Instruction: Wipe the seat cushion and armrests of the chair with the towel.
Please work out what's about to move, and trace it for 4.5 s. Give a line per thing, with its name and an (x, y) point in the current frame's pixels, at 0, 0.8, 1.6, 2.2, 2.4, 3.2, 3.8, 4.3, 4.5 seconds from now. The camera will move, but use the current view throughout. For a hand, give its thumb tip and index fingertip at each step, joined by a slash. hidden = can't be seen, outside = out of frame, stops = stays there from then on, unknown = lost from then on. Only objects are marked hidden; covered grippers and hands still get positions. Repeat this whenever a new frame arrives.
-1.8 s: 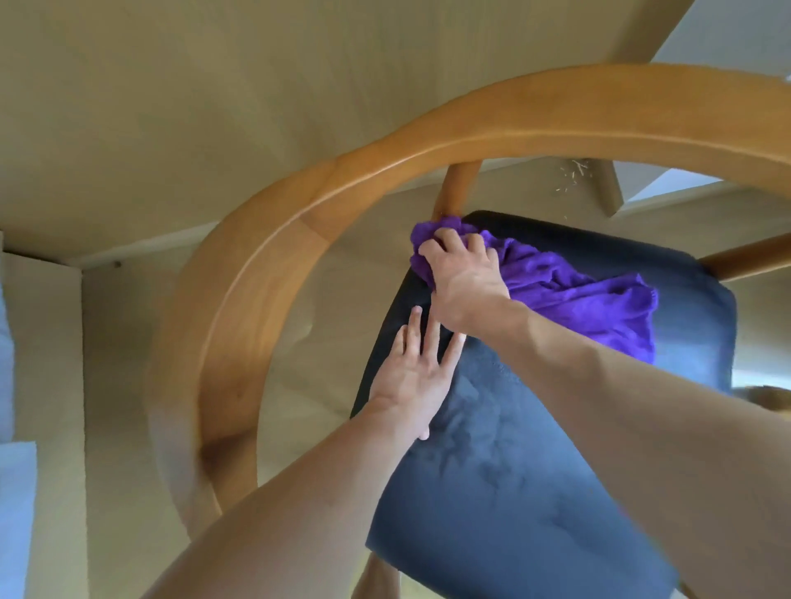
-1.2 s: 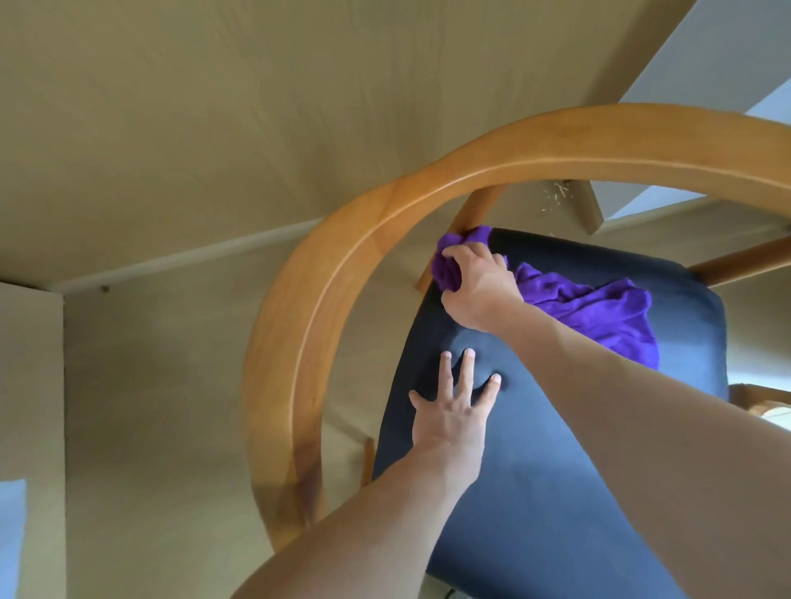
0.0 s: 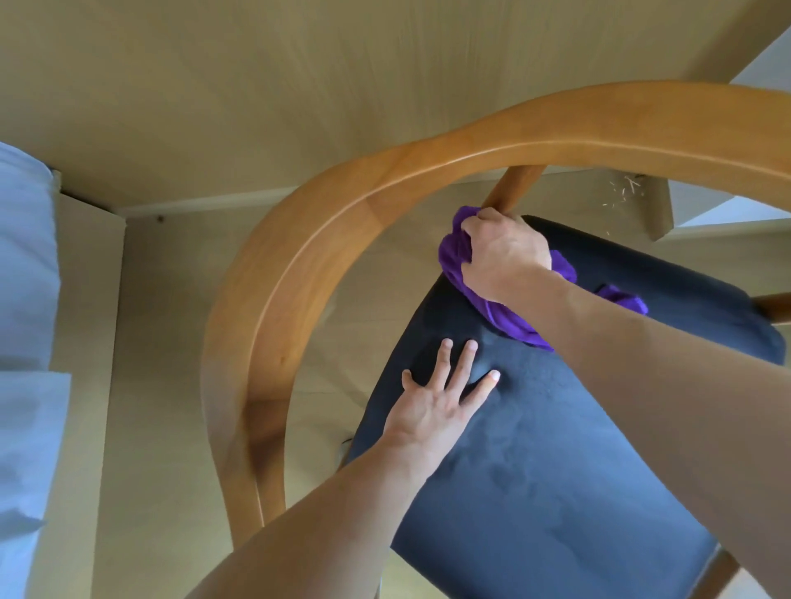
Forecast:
purple towel: (513, 290) (489, 306) (508, 337) (514, 335) (556, 293) (504, 340) (517, 381) (552, 367) (521, 394)
left hand: (426, 427)/(488, 364) (429, 419)/(489, 363) (423, 422)/(489, 364) (425, 419)/(484, 365) (422, 412)/(489, 364) (420, 428)/(481, 371) (416, 432)/(474, 373) (409, 443)/(484, 369) (413, 446)/(475, 373)
right hand: (469, 254)/(470, 231) (428, 277)/(431, 276) (450, 330)/(444, 322) (463, 342)/(456, 329) (569, 238)/(573, 213) (508, 339)/(513, 327) (500, 355)/(505, 335) (569, 323)/(571, 307) (518, 354)/(521, 355)

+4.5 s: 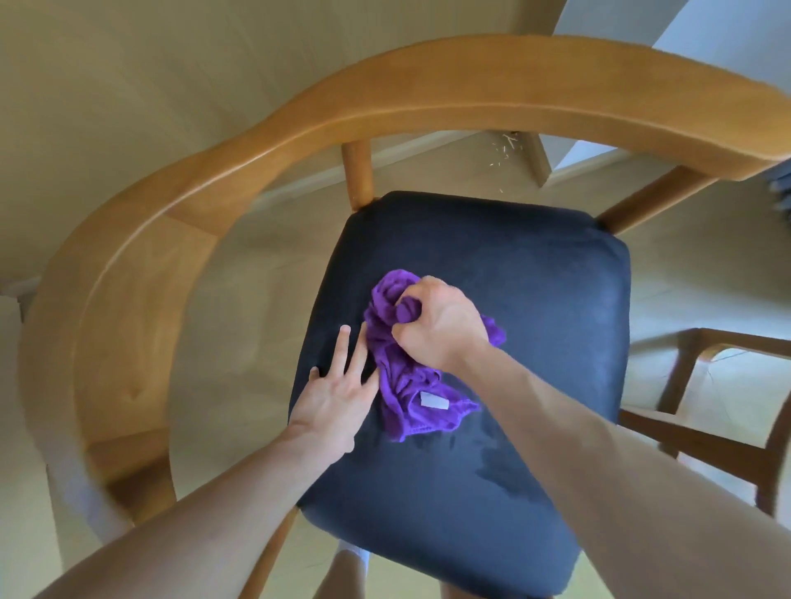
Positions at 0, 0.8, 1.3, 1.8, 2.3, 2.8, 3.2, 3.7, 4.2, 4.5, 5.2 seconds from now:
purple towel: (414, 358) (467, 324) (441, 388) (431, 432) (446, 411) (466, 394) (485, 405) (497, 425) (507, 453) (539, 401) (539, 434)
left hand: (342, 438)/(381, 351) (347, 438)/(392, 343) (345, 439)/(392, 343) (349, 437)/(395, 346) (349, 441)/(395, 347) (346, 440)/(395, 345) (350, 442)/(394, 342) (470, 375)/(494, 270) (483, 388)/(493, 274) (482, 387)/(494, 274) (482, 387)/(518, 279)
right hand: (402, 322)/(406, 322) (526, 253)/(531, 246) (471, 336)/(473, 328) (444, 389)/(441, 386) (442, 382)/(446, 362) (499, 374)/(505, 334) (538, 340)/(547, 306) (553, 360)/(549, 340) (561, 425)/(572, 422) (576, 353)/(586, 332) (579, 421)/(585, 411)

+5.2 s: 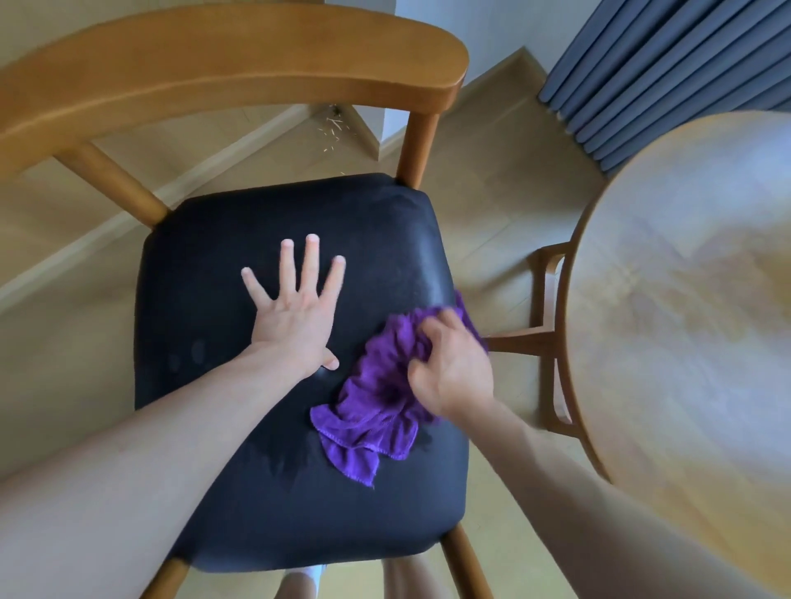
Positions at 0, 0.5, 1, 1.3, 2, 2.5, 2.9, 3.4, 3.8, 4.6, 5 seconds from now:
purple towel: (389, 389) (386, 282) (396, 299) (383, 291) (388, 298) (392, 331) (390, 301) (395, 350) (398, 337) (398, 441) (406, 498)
left hand: (337, 365)/(333, 252) (332, 366)/(346, 272) (331, 364)/(348, 263) (331, 367)/(343, 279) (332, 367)/(348, 271) (330, 365)/(349, 250) (332, 365)/(348, 261) (331, 362)/(352, 258) (332, 364)/(352, 259) (346, 439)/(378, 335) (357, 447)/(379, 336)
right hand: (420, 363)/(422, 353) (381, 213)/(375, 179) (430, 233)/(415, 214) (393, 220)/(382, 193) (408, 219)/(404, 204) (440, 310)/(448, 307) (372, 208)/(418, 199) (422, 326)/(437, 304) (427, 327)/(438, 300) (395, 421)/(415, 378) (453, 454)/(448, 443)

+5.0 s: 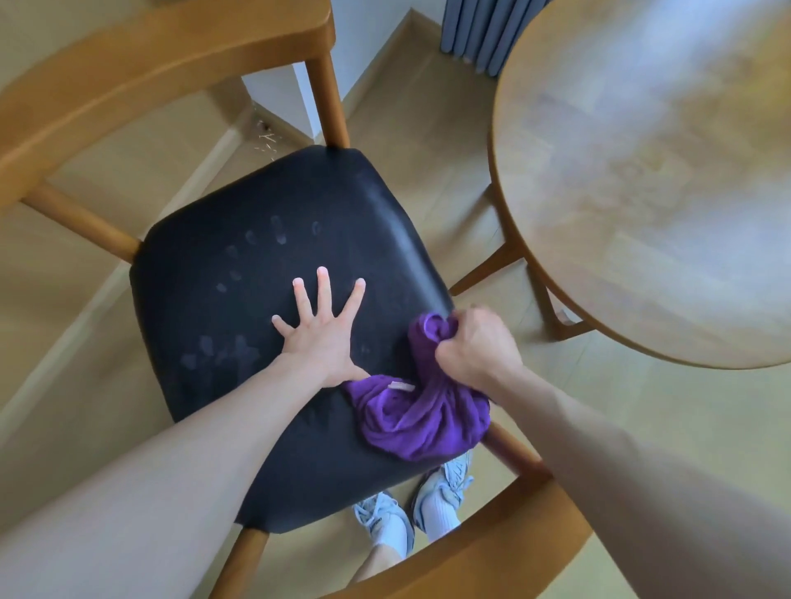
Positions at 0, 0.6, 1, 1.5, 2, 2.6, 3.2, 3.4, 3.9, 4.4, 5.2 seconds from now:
purple towel: (426, 398) (428, 405) (449, 408) (458, 412) (438, 424) (398, 437) (275, 406) (286, 374) (306, 430) (292, 361) (301, 338)
left hand: (375, 379)/(359, 279) (377, 387)/(366, 304) (393, 425)/(380, 324) (388, 426)/(380, 326) (382, 390)/(373, 357) (343, 447)/(328, 434) (189, 377)/(183, 365) (243, 362)/(204, 324) (240, 432)/(263, 411) (251, 359)/(240, 333) (255, 362)/(247, 329)
right hand: (452, 345)/(447, 342) (471, 400)/(476, 391) (462, 351)/(466, 349) (461, 348)/(473, 355) (456, 389)/(456, 385) (407, 421)/(407, 410) (290, 381)/(303, 370) (295, 332)/(304, 282) (345, 438)/(339, 411) (318, 355)/(318, 340) (321, 337)/(317, 283)

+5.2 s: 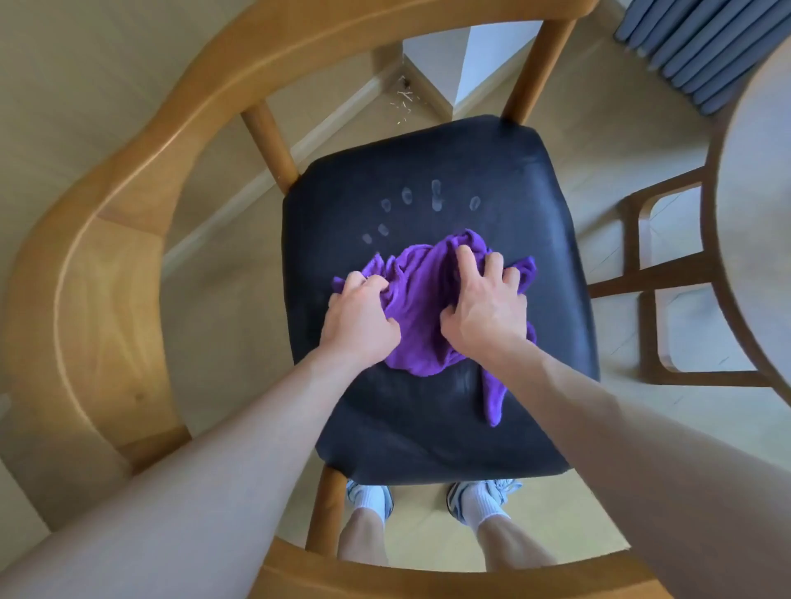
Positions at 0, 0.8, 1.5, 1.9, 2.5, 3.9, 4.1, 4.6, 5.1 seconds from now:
purple towel: (433, 306) (508, 286) (532, 327) (489, 243) (467, 199) (411, 227) (467, 256) (464, 279) (407, 253)
left hand: (386, 317)/(383, 282) (451, 316)/(423, 268) (438, 376)/(418, 268) (438, 379)/(418, 272) (464, 363)/(406, 286) (471, 362)/(404, 292) (471, 360)/(392, 305) (435, 391)/(357, 332) (436, 388)/(356, 332)
right hand: (453, 311)/(463, 256) (504, 277)/(514, 205) (504, 329)/(492, 302) (461, 253)/(463, 218) (440, 198)/(436, 166) (387, 261)/(366, 236) (443, 286)/(437, 281) (443, 318)/(428, 291) (386, 268)/(362, 237)

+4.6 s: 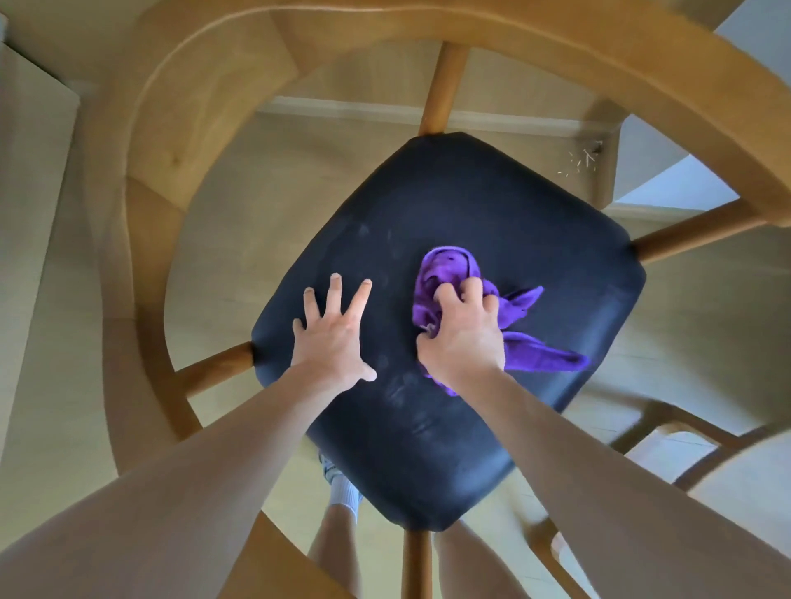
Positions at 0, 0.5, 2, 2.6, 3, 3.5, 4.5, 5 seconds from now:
purple towel: (472, 321) (453, 262) (340, 259) (331, 260) (333, 261) (328, 348) (306, 359) (308, 376)
left hand: (370, 373)/(361, 277) (372, 372)/(361, 276) (336, 369)/(327, 314) (220, 359)/(192, 366) (189, 350)/(165, 360) (180, 337)/(161, 350) (180, 342)/(156, 360) (173, 341)/(151, 362)
right hand: (428, 331)/(439, 302) (427, 255)/(435, 217) (310, 285)/(301, 282) (295, 301)/(282, 287) (312, 269)/(312, 221) (287, 400)/(266, 375) (270, 411)/(255, 400) (266, 433)/(256, 416)

